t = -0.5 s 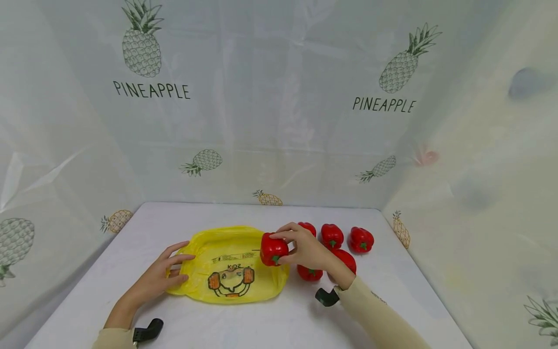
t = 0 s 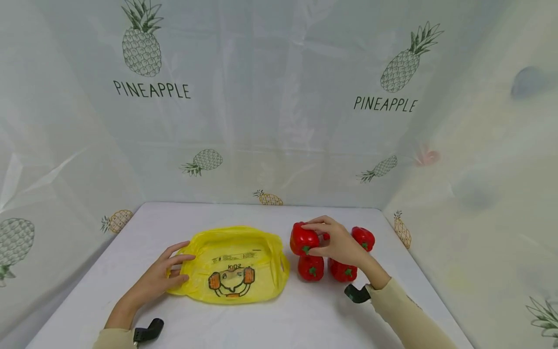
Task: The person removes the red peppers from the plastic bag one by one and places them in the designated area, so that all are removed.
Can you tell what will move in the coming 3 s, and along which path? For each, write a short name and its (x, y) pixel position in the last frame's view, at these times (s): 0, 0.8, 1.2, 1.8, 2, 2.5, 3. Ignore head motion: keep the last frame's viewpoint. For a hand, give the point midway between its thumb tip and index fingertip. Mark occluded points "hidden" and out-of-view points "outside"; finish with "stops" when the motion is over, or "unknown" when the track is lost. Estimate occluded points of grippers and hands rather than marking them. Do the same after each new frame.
red bell pepper: (304, 239) (350, 241) (365, 248) (372, 257) (373, 260) (373, 266) (374, 268)
right hand: (307, 243) (356, 246) (370, 253) (378, 261) (379, 263) (380, 267) (380, 269)

